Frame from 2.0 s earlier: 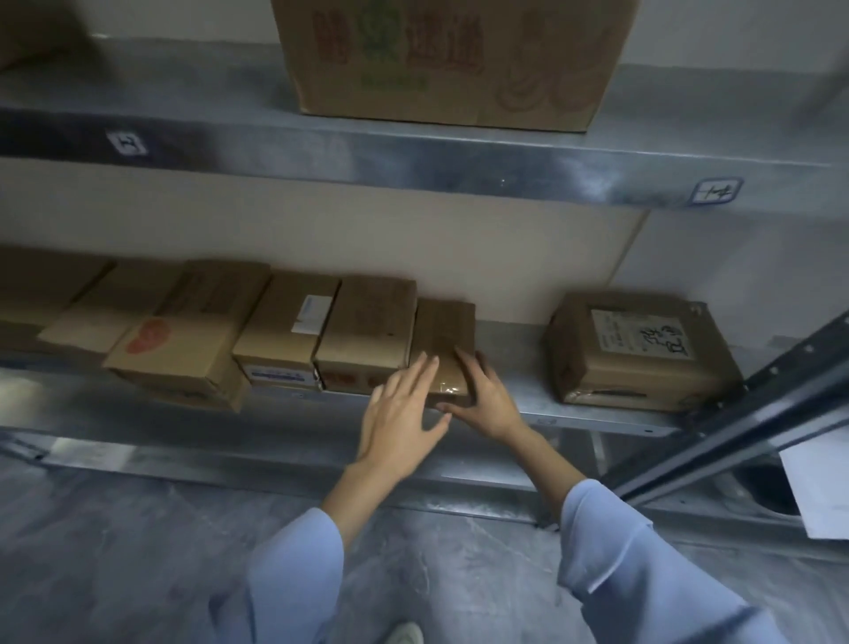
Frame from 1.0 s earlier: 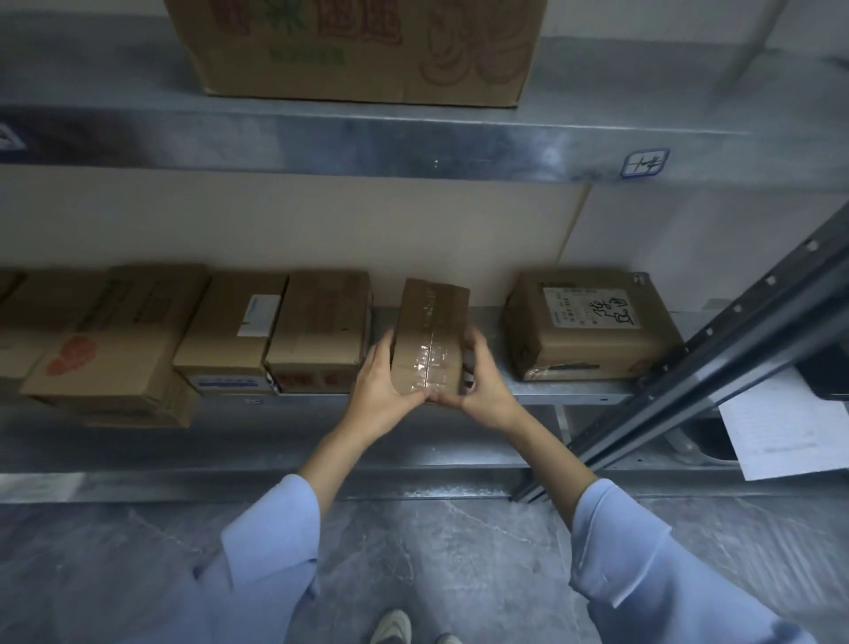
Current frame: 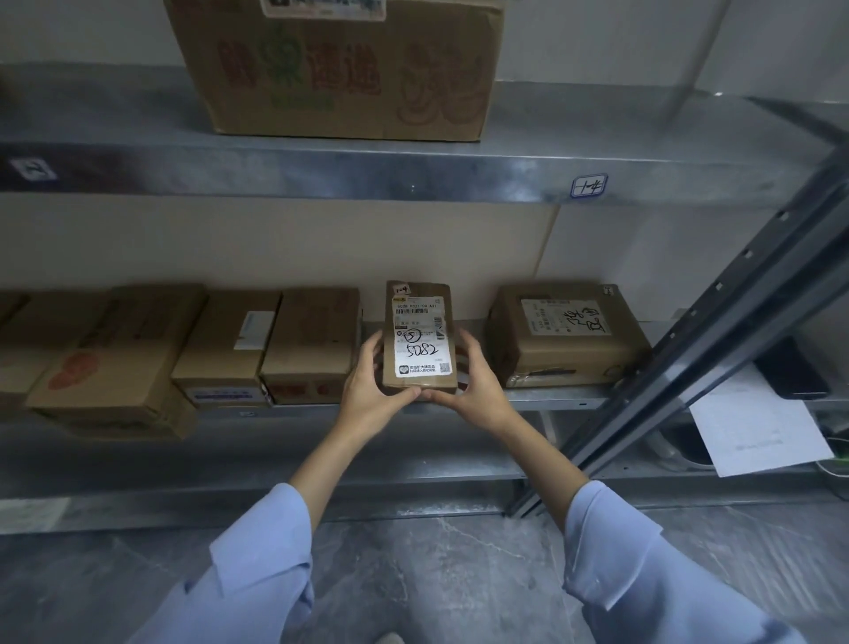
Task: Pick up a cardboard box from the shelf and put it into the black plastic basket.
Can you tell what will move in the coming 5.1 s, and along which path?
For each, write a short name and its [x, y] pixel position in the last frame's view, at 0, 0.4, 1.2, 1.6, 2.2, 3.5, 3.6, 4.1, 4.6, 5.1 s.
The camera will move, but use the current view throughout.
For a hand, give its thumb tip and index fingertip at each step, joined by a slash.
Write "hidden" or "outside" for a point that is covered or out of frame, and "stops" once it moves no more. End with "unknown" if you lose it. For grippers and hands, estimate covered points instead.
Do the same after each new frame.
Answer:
small taped cardboard box with white shipping label: [419, 336] [420, 348] [419, 354] [396, 385] stops
cardboard box with red lettering and blue note: [312, 344] [312, 344] [312, 344] [312, 344] [312, 344] [322, 316] [323, 312] [308, 298] [308, 312] [304, 299]
left hand: [420, 392]/[386, 331] [421, 403]/[395, 349] [402, 390]/[378, 342] [336, 374]/[303, 330] [301, 379]/[273, 332] [306, 360]/[264, 300] [305, 358]/[265, 299] [286, 350]/[234, 285] [285, 356]/[245, 305] [293, 369]/[246, 290]
right hand: [418, 396]/[453, 331] [413, 403]/[444, 347] [416, 375]/[447, 335] [379, 360]/[406, 319] [321, 379]/[351, 320] [330, 372]/[388, 301] [323, 371]/[382, 291] [310, 361]/[366, 301] [300, 360]/[360, 292] [305, 380]/[360, 283]

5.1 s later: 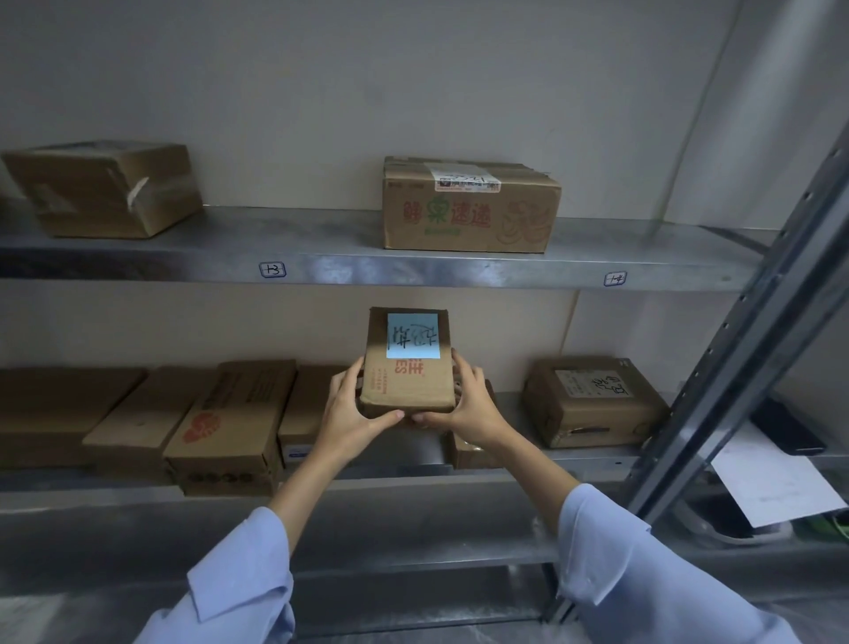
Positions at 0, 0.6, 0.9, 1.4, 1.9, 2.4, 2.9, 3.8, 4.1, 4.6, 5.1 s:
cardboard box with red lettering and blue note: [407, 361] [423, 368] [422, 389] [451, 385] [509, 397] [776, 514] outside hidden hidden hidden hidden
left hand: [403, 413]/[366, 354] [389, 410]/[380, 357] [378, 403]/[364, 331] [412, 397]/[405, 351] [476, 417]/[469, 361] [684, 517]/[681, 452] outside unknown
right hand: [414, 422]/[448, 349] [435, 419]/[451, 354] [451, 436]/[456, 363] [491, 426]/[524, 381] [563, 436]/[577, 418] [773, 583]/[848, 540] outside unknown

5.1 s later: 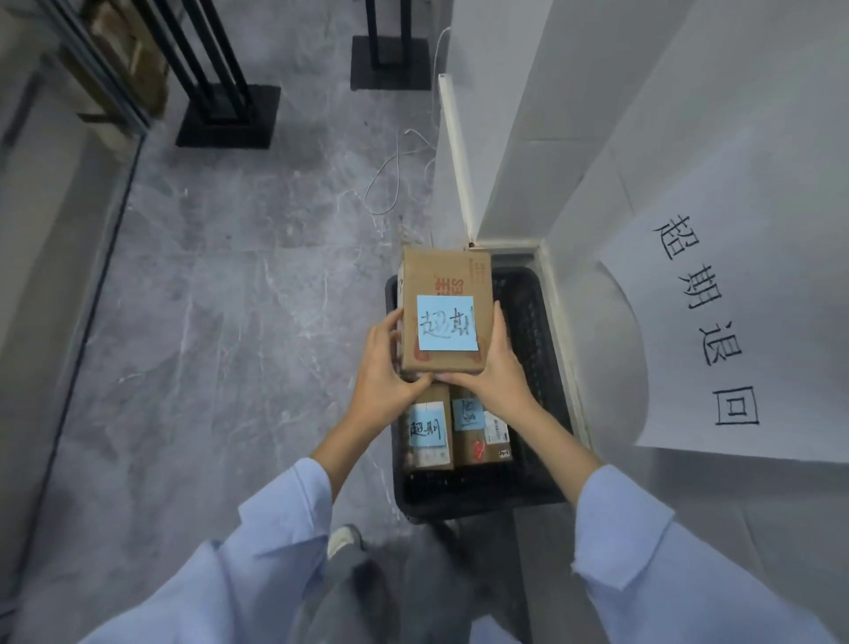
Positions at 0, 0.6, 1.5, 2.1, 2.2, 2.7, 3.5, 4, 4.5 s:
cardboard box with red lettering and blue note: [446, 309] [502, 369] [504, 415] [482, 416] [481, 416] [484, 421] hidden hidden hidden
left hand: [445, 370]/[406, 309] [454, 392]/[435, 347] [448, 400]/[430, 360] [442, 408]/[423, 368] [442, 412]/[423, 372] [400, 359]/[373, 318] unknown
right hand: [427, 374]/[491, 298] [496, 424]/[539, 358] [508, 466]/[541, 408] [486, 465]/[511, 412] [488, 466]/[512, 411] [458, 377]/[470, 340] outside unknown

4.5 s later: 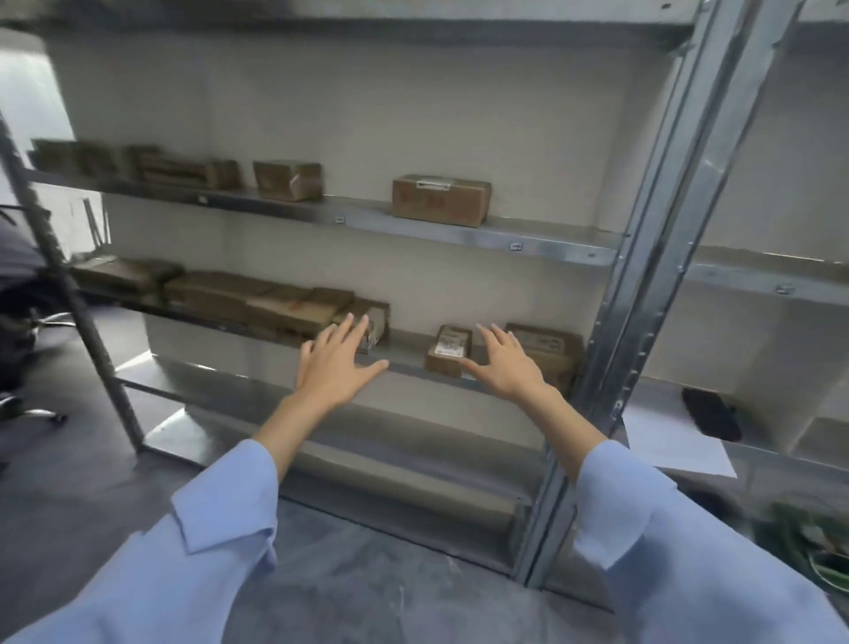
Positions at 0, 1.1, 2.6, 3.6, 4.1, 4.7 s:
plain cardboard box with white and purple end label: [369, 323] [369, 323] [370, 323] [396, 301] [388, 313] [394, 330]
left hand: [385, 357]/[364, 312] [359, 310]/[349, 288] [365, 322]/[357, 300] [383, 298]/[379, 294] [377, 315]/[373, 295] [380, 334]/[376, 312]
right hand: [461, 357]/[479, 323] [389, 309]/[404, 293] [366, 337]/[383, 316] [389, 312]/[411, 305] [383, 323]/[407, 309] [388, 338]/[411, 321]

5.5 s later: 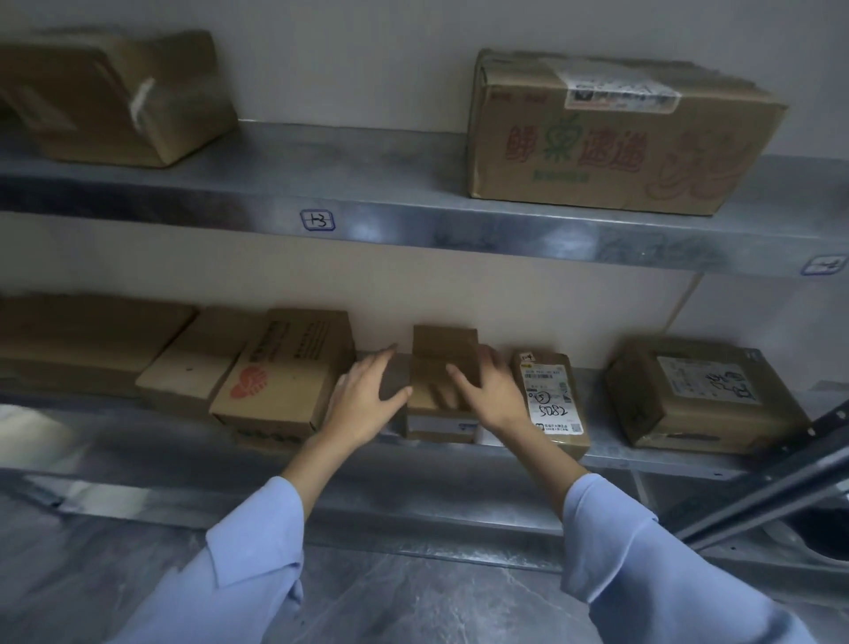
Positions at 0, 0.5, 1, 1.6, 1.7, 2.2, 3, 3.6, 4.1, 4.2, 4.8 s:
cardboard box with red heart logo and blue note: [285, 374] [285, 374] [273, 376] [284, 375] [284, 375] [285, 354] [274, 362] [284, 360] [306, 352] [309, 354] [372, 364]
left hand: [412, 382]/[393, 342] [285, 385]/[249, 332] [251, 412]/[238, 352] [270, 415]/[257, 344] [270, 417]/[256, 345] [263, 398]/[229, 326] [238, 394]/[224, 348] [253, 415]/[236, 343] [233, 363]/[233, 287] [247, 358]/[243, 274] [309, 360]/[308, 294]
right hand: [447, 365]/[470, 341] [339, 362]/[363, 318] [279, 421]/[329, 355] [294, 424]/[338, 358] [295, 424]/[337, 356] [291, 410]/[354, 338] [284, 399]/[348, 350] [274, 415]/[341, 350] [327, 415]/[364, 348] [336, 420]/[371, 349] [450, 416]/[507, 387]

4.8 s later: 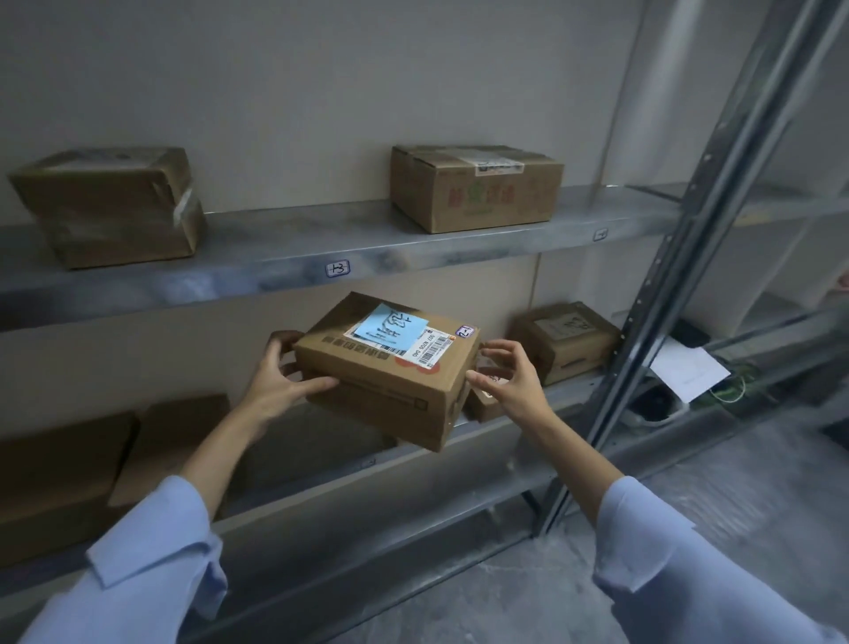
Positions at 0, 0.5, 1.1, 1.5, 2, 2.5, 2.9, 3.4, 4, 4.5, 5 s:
cardboard box with red heart logo and blue note: [389, 369] [504, 367] outside outside outside outside outside outside outside outside outside
left hand: [337, 385]/[309, 339] [454, 382]/[434, 336] [764, 434]/[744, 384] outside outside outside outside outside outside outside outside
right hand: [463, 377]/[482, 350] [598, 366]/[587, 356] outside outside outside unknown

